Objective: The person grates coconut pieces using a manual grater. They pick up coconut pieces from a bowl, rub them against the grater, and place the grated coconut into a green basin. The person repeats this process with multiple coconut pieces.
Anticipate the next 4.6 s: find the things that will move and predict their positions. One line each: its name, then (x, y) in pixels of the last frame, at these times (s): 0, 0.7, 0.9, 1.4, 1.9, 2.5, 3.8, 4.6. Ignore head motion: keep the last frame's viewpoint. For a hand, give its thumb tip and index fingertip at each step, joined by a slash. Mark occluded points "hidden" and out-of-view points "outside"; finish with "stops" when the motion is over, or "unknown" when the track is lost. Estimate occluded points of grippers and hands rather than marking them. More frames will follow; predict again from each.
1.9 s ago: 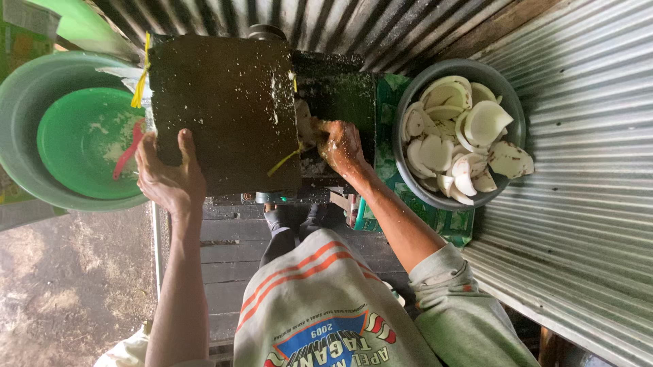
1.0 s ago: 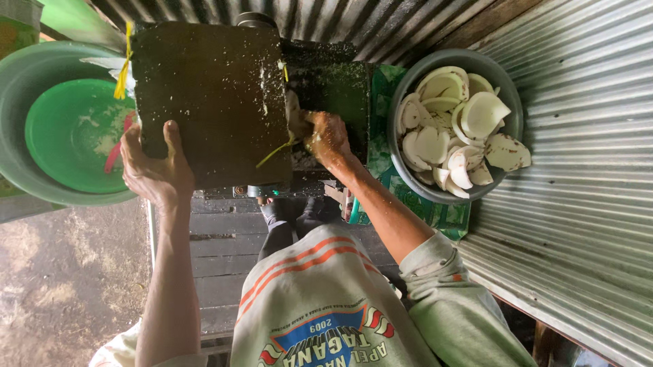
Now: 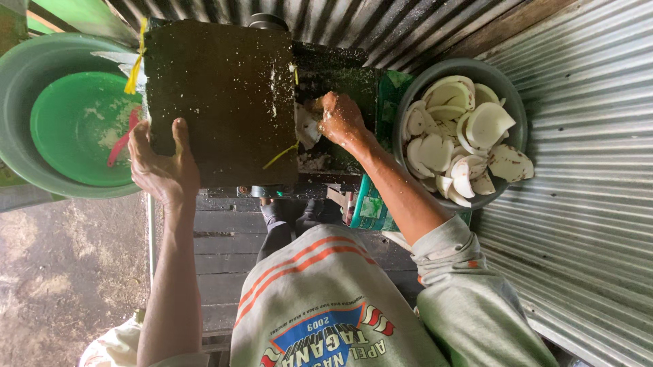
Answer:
small white coconut piece: (307, 124) (304, 125) (303, 123) (302, 124) (302, 125) (300, 125) (289, 129) hidden
large rounded coconut piece: (462, 178) (462, 178) (462, 178) (462, 178) (462, 178) (462, 178) (469, 167) (311, 125)
left hand: (179, 119)/(149, 123) (182, 118)/(151, 124) (179, 118)/(149, 124) (177, 117)/(147, 122) (179, 119)/(147, 123) (179, 121)/(149, 126) (152, 121)/(146, 127) (169, 116)/(138, 117)
right hand: (323, 119)/(318, 108) (313, 107)/(316, 103) (319, 96)/(302, 109) (316, 127)/(308, 112) (317, 129)/(309, 118) (321, 107)/(316, 122) (500, 170)/(495, 143) (322, 139)/(320, 102)

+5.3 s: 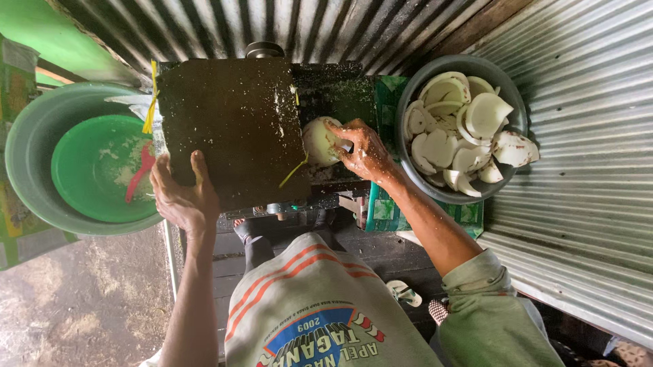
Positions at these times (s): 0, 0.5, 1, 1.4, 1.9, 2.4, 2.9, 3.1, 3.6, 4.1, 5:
large rounded coconut piece: (322, 141) (322, 140) (317, 138) (315, 137) (313, 134) (312, 132) (314, 138) stops
right hand: (333, 153)/(329, 125) (333, 153)/(325, 124) (328, 154)/(327, 138) (323, 148)/(326, 127) (328, 148)/(326, 132) (318, 146)/(322, 130) (319, 144)/(322, 113) (320, 144)/(323, 115) (316, 144)/(322, 115) (312, 144)/(319, 114) (332, 128)/(323, 110)

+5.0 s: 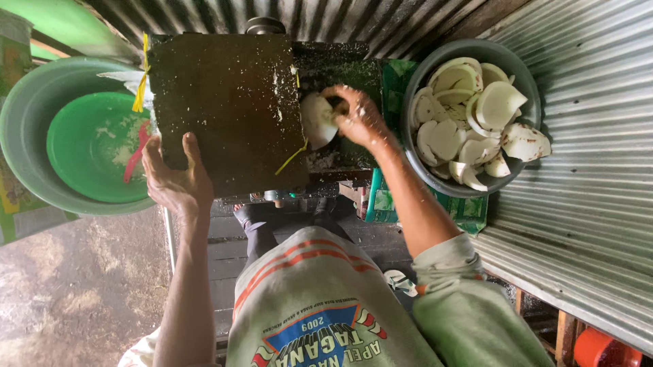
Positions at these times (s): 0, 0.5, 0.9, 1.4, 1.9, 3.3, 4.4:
right hand: (334, 115)/(325, 96) (323, 106)/(323, 89) (336, 121)/(333, 120) (330, 116)/(327, 120) (329, 115)/(322, 126) (316, 131)/(315, 115) (315, 113)/(308, 99)

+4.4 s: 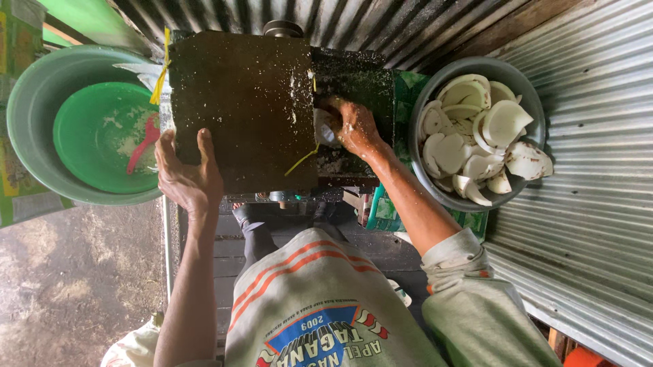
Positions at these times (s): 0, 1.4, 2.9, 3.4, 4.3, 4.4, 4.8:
curved white coconut piece: (469, 190) (469, 190) (471, 184) (480, 159) (342, 138) (341, 139) (332, 142)
left hand: (205, 130)/(173, 132) (206, 130)/(177, 134) (190, 136)/(169, 134) (187, 132)/(171, 136) (200, 130)/(175, 134) stops
right hand: (329, 117)/(324, 102) (338, 121)/(330, 118) (457, 181)/(470, 171) (501, 168)/(505, 156) (350, 152)/(349, 120) (348, 153)/(349, 124) (341, 149)/(341, 128)

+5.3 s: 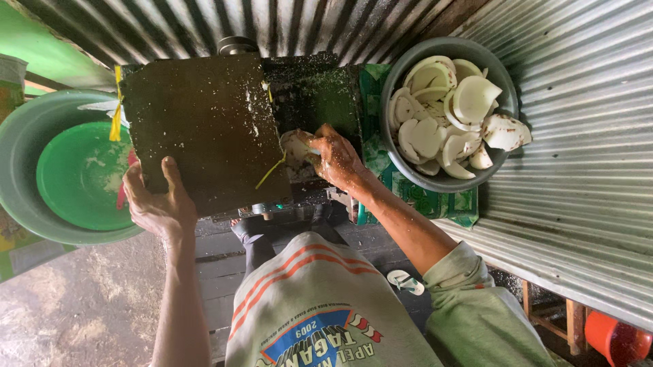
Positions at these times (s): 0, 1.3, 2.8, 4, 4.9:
curved white coconut piece: (300, 148) (292, 136) (288, 129) (285, 130) (278, 137)
right hand: (318, 159)/(304, 137) (307, 135)/(306, 139) (306, 119)/(298, 127) (303, 118)/(298, 121) (438, 168)/(434, 142)

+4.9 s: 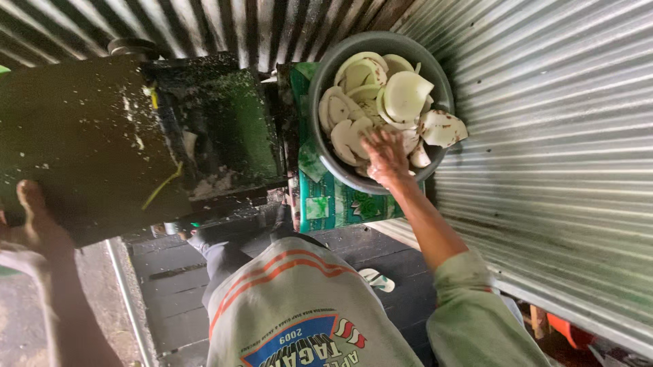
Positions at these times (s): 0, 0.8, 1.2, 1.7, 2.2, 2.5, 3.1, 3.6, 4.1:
stack of brown-speckled coconut pieces: (353, 140) (308, 142) (224, 144) (210, 142) (204, 141) (196, 141) stops
left hand: (20, 190)/(10, 185) (9, 203)/outside (28, 188)/(6, 201) (31, 189)/(4, 200) (31, 186)/(5, 199) (27, 187)/(11, 198) (29, 184)/(11, 198) (25, 187)/(2, 196) (24, 185)/(1, 194)
right hand: (372, 161)/(364, 134) (336, 108)/(323, 106) (221, 109)/(221, 109) (218, 151)/(210, 121) (216, 145)/(208, 125) (206, 151)/(207, 128) (210, 150)/(209, 128) (206, 152)/(209, 125) (213, 153)/(213, 134)

